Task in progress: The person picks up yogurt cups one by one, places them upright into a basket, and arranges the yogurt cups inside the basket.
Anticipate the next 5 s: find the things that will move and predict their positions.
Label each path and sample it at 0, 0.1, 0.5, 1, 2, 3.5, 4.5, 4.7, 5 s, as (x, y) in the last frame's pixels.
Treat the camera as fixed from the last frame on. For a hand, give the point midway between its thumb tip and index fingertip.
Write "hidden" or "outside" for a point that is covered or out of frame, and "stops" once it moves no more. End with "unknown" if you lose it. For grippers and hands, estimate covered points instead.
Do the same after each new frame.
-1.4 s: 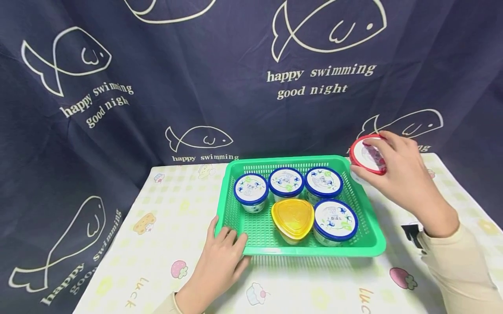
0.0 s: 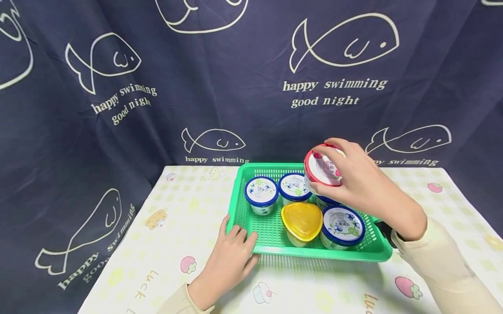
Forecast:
red-rimmed yogurt cup: (325, 167) (320, 168) (296, 172) (270, 187) (254, 209) (252, 222) (256, 226) stops
right hand: (318, 170) (313, 171) (288, 175) (263, 190) (245, 211) (246, 227) (250, 225) (254, 220) (261, 216)

